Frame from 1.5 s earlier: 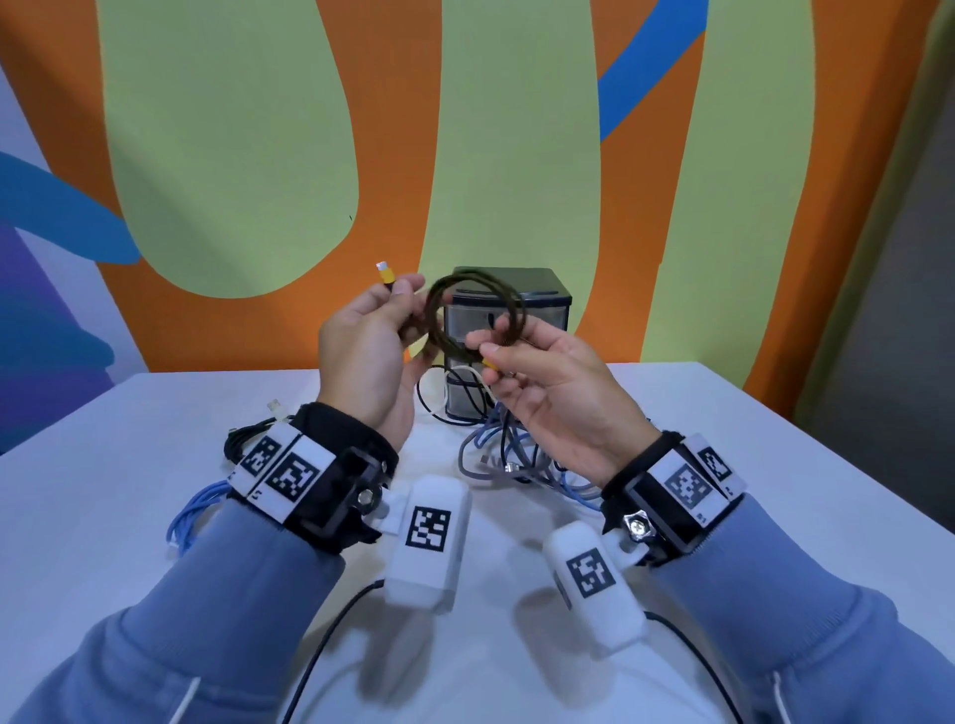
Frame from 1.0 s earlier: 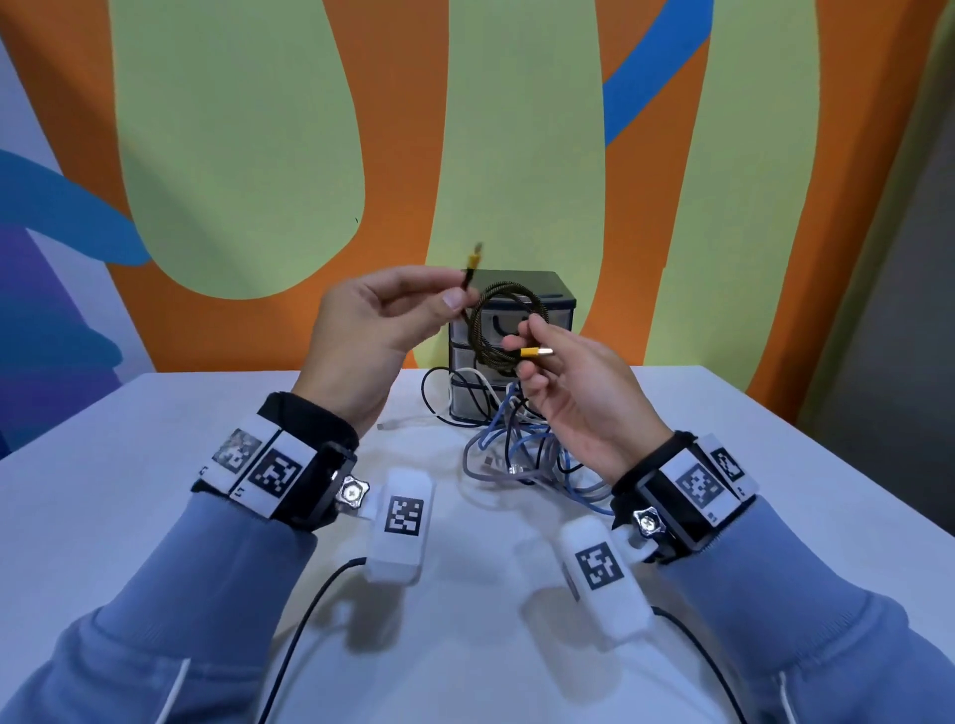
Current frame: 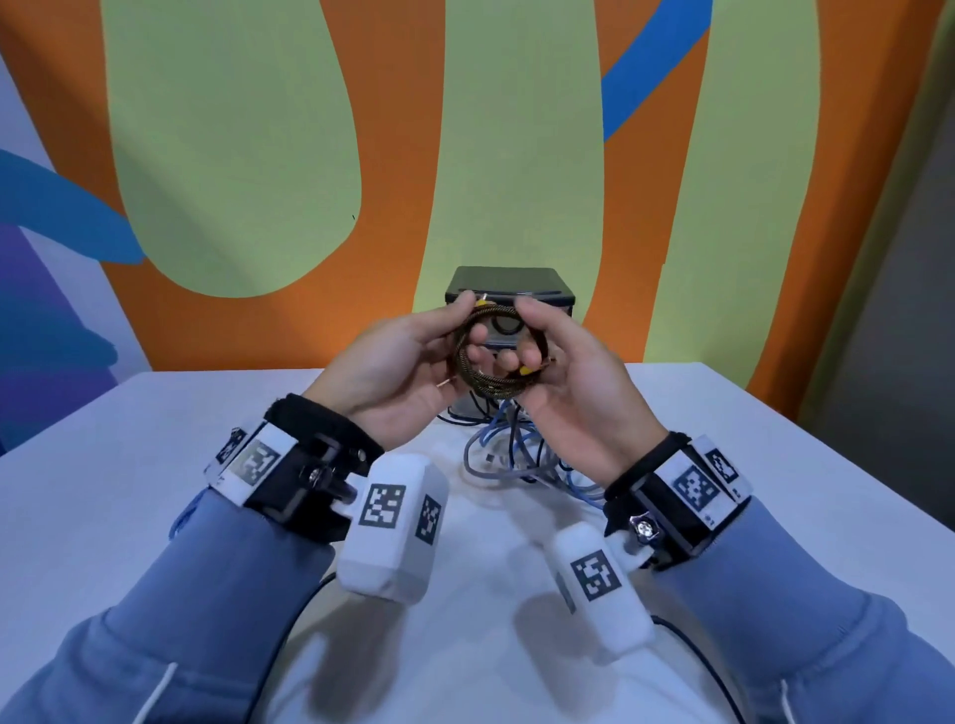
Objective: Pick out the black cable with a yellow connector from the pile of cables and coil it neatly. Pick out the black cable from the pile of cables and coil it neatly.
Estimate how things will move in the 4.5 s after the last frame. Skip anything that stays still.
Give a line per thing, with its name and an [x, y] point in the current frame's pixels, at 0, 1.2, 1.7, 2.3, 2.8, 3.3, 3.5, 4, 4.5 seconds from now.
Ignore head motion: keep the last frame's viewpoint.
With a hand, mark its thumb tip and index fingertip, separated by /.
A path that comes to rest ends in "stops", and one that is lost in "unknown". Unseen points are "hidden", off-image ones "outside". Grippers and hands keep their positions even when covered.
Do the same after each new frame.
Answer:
black cable with yellow connectors: [498, 349] [337, 327] [202, 427] [192, 439] [180, 454] stops
black USB cable: [477, 413] [477, 413] [442, 421] [447, 384] [503, 305] [493, 332] [506, 342] [445, 299] [474, 339]
tangle of blue, grey and white cables: [522, 452] [537, 444] [526, 459] [509, 440] [564, 393] [563, 421] [555, 457] [544, 475] [548, 465]
left hand: [474, 302]/[486, 313] [325, 308]/[306, 309] [192, 408]/[170, 412] [415, 366]/[402, 347] [374, 281]/[377, 291] [369, 288]/[370, 292] [514, 298]/[506, 263] [305, 191]/[329, 226] [387, 276]/[399, 225]
right hand: [521, 307]/[504, 318] [507, 388]/[503, 362] [483, 388]/[490, 395] [510, 326]/[508, 334] [634, 296]/[625, 303] [580, 294]/[573, 302] [542, 304]/[536, 305] [515, 398]/[506, 399] [575, 329]/[536, 313]

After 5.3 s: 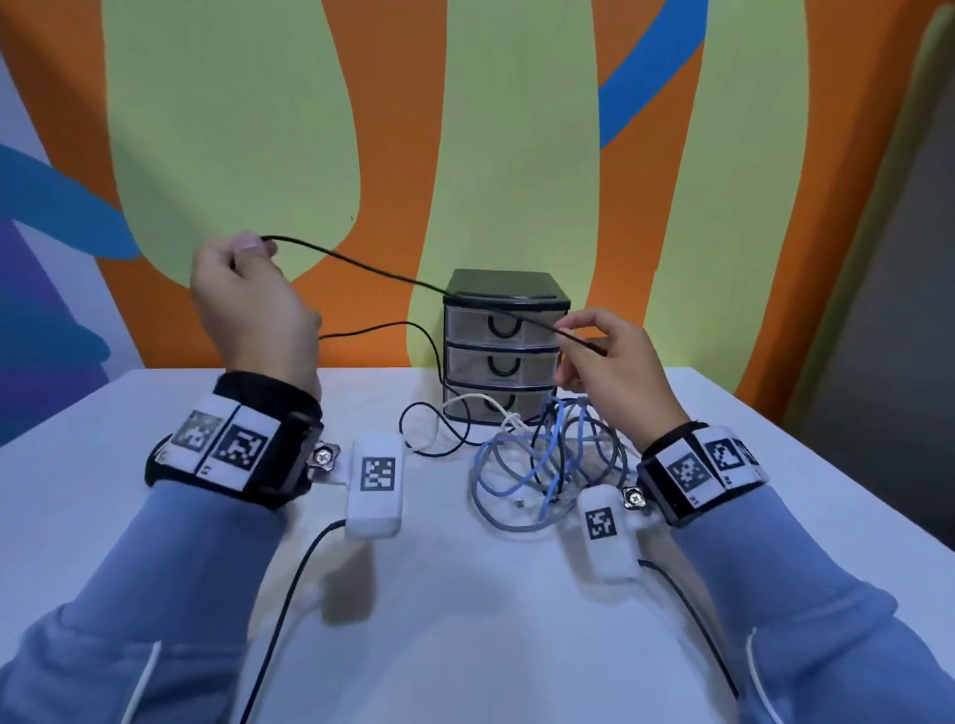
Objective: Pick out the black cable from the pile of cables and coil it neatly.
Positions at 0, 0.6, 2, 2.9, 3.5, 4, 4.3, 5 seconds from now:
black USB cable: [425, 287] [415, 329] [475, 293] [513, 401] [441, 381] [439, 358] [447, 390] [478, 332]
tangle of blue, grey and white cables: [540, 466] [542, 472] [545, 441] [539, 433] [503, 406] [552, 393] [559, 404] [552, 421]
left hand: [242, 242]/[273, 245] [255, 260]/[243, 300] [417, 243]/[440, 265] [523, 368]/[528, 374] [454, 363]/[494, 307] [344, 323]/[399, 314] [410, 337]/[437, 366] [455, 289]/[449, 331]
right hand: [561, 331]/[554, 332] [553, 430]/[547, 427] [527, 382]/[514, 381] [559, 299]/[545, 370] [530, 393]/[527, 373] [590, 349]/[595, 319] [581, 368]/[587, 336] [495, 415]/[514, 421]

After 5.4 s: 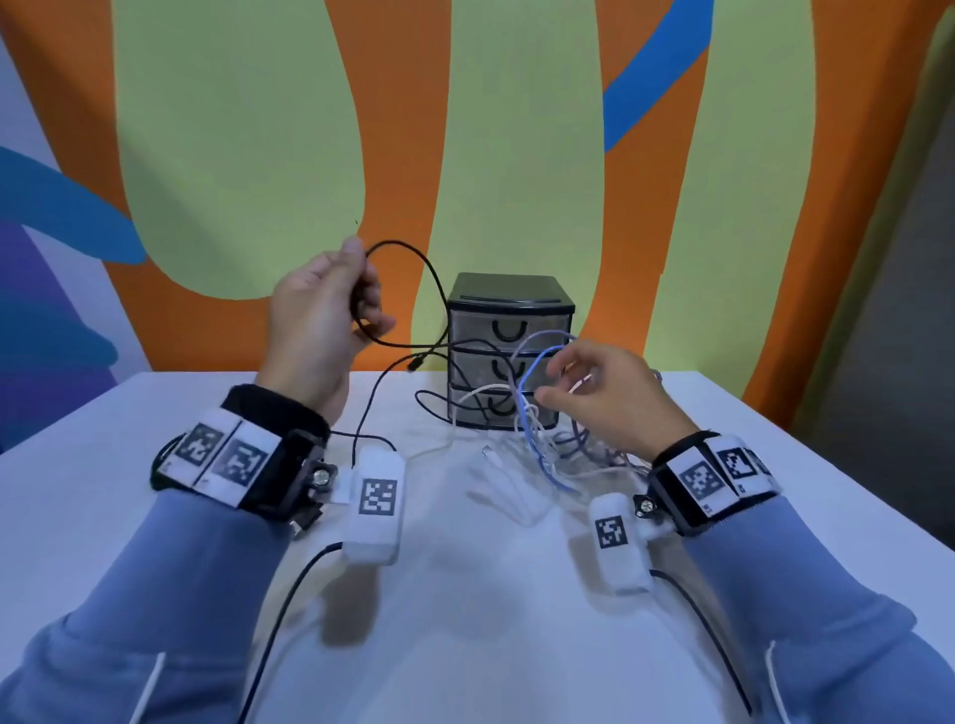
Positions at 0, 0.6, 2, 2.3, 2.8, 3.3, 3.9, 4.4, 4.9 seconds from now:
black USB cable: [425, 343] [491, 414] [486, 389] [501, 373] [515, 394] [522, 399] [501, 372] stops
tangle of blue, grey and white cables: [555, 415] [562, 445] [607, 431] [595, 432] stops
left hand: [359, 246]/[372, 281] [431, 333]/[454, 312] [411, 336]/[427, 329] [469, 348]/[498, 348] [506, 377]/[497, 409] [507, 402]/[496, 387] [463, 326]/[461, 323] [454, 390]/[490, 282] [455, 343]/[457, 353]
right hand: [533, 392]/[547, 378] [523, 365]/[528, 398] [553, 371]/[565, 392] [539, 348]/[564, 373] [566, 318]/[555, 338] [554, 324]/[545, 346] [538, 342]/[528, 359] [554, 348]/[552, 367] [561, 340]/[572, 365]

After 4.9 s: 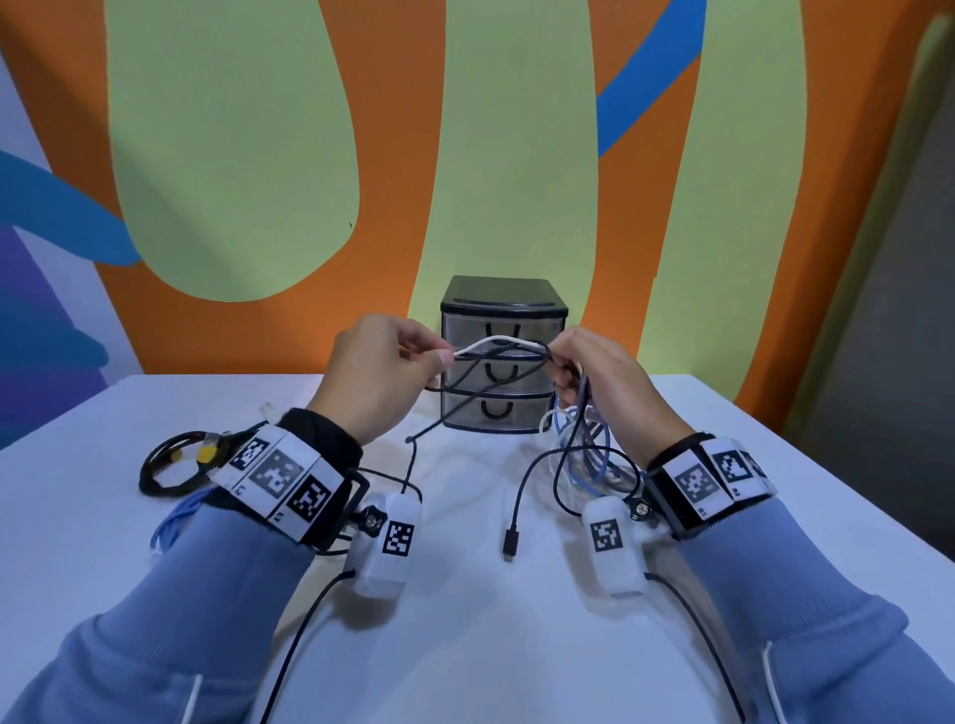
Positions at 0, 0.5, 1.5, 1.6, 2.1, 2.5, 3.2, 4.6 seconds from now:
black USB cable: [492, 381] [492, 382] [455, 312] [447, 316] [414, 331] [493, 425] [469, 307] [396, 260]
tangle of blue, grey and white cables: [585, 442] [577, 443] [580, 434] [580, 434] [579, 434] [569, 434] [517, 398] [543, 432]
left hand: [448, 347]/[449, 356] [469, 332]/[439, 381] [354, 266]/[380, 310] [324, 273]/[362, 302] [307, 279]/[311, 286] [491, 377]/[533, 348] [414, 269]/[423, 285] [227, 210]/[245, 217]
right hand: [553, 344]/[564, 368] [530, 360]/[525, 386] [572, 340]/[587, 379] [600, 321]/[604, 347] [615, 336]/[603, 351] [578, 320]/[567, 339] [572, 326]/[559, 331] [610, 384]/[561, 390]

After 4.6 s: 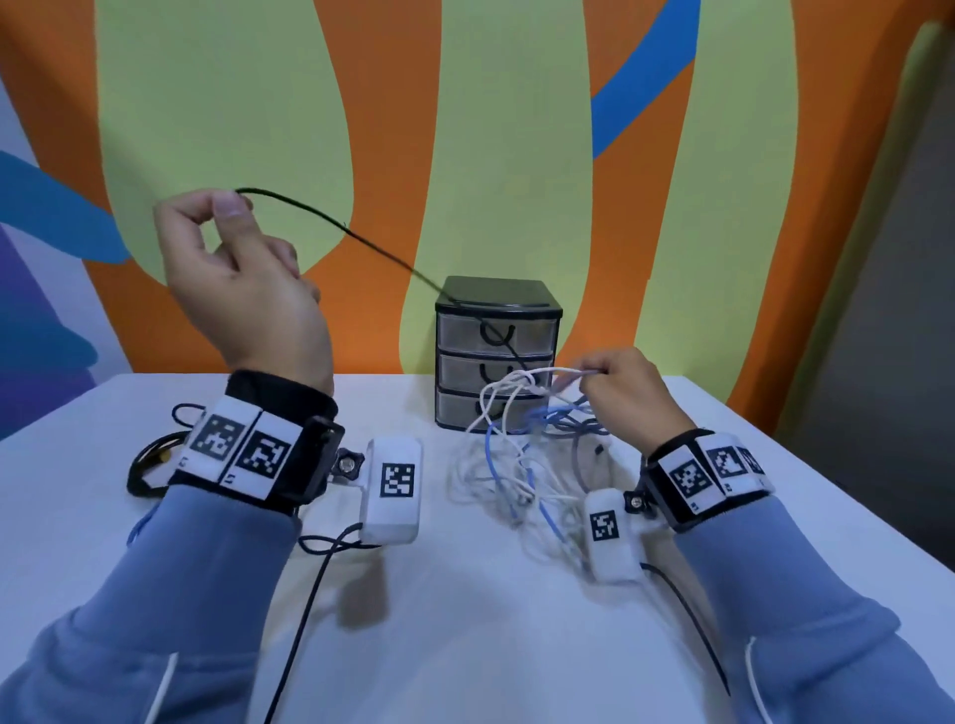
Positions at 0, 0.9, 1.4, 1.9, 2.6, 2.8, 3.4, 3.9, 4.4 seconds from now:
black USB cable: [391, 260] [497, 344] [452, 265] [499, 303] [542, 371] [550, 376] [513, 328] [536, 361] [484, 353]
tangle of blue, grey and white cables: [537, 433] [540, 466] stops
left hand: [219, 207]/[237, 215] [452, 276]/[458, 277] [404, 248]/[383, 286] [474, 338]/[474, 354] [506, 383]/[485, 406] [535, 425]/[491, 431] [454, 319]/[434, 357] [507, 390]/[496, 413] [476, 385]/[494, 391]
right hand: [604, 385]/[556, 391] [553, 312]/[579, 324] [519, 288]/[509, 321] [546, 283]/[499, 288] [559, 287]/[516, 281] [555, 286]/[511, 284] [549, 288]/[483, 291] [553, 295]/[546, 284] [486, 330]/[462, 327]

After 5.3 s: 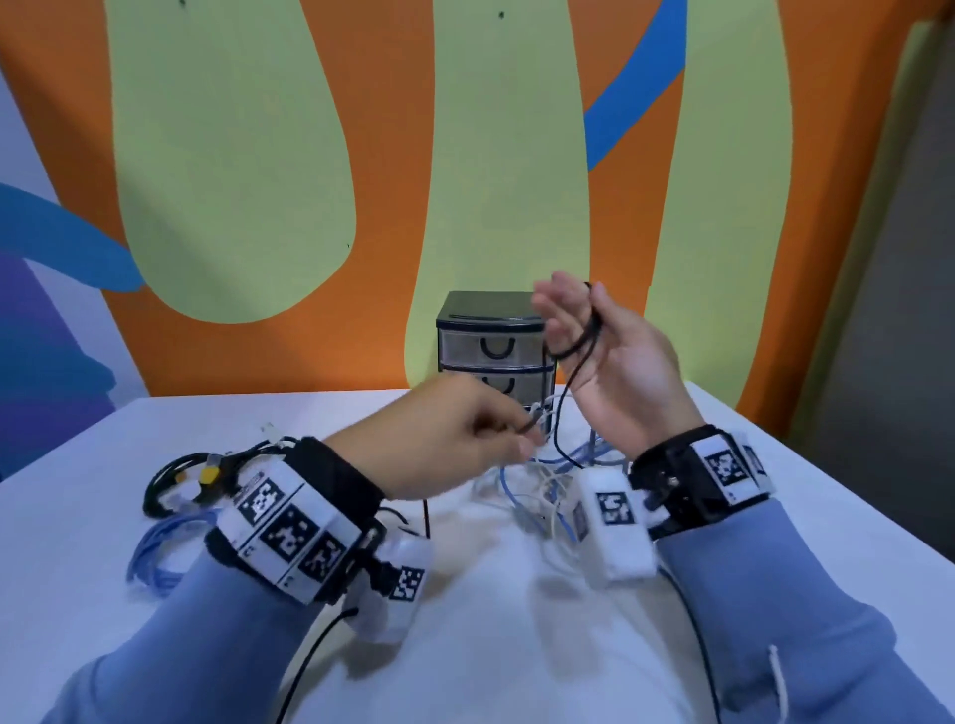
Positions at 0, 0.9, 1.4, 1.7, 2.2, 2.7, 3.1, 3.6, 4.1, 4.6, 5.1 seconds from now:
black USB cable: [576, 351] [559, 346] [495, 371] [545, 342] [491, 394] [496, 389] [492, 392] [475, 388] [499, 361] [489, 356] [489, 370]
left hand: [535, 445]/[535, 451] [533, 445]/[536, 447] [428, 300]/[423, 302] [514, 415]/[493, 422] [453, 333]/[444, 334] [449, 347]/[482, 349] [477, 338]/[474, 369] [470, 333]/[457, 369] [422, 341]/[437, 337] [482, 384]/[489, 355] [490, 382]/[487, 347]
right hand: [593, 286]/[549, 278] [574, 291]/[531, 286] [509, 339]/[500, 373] [563, 297]/[524, 284] [484, 355]/[483, 401] [502, 332]/[528, 370] [498, 328]/[501, 368] [487, 338]/[465, 373] [514, 318]/[516, 371] [511, 314]/[501, 364] [500, 320]/[487, 357]

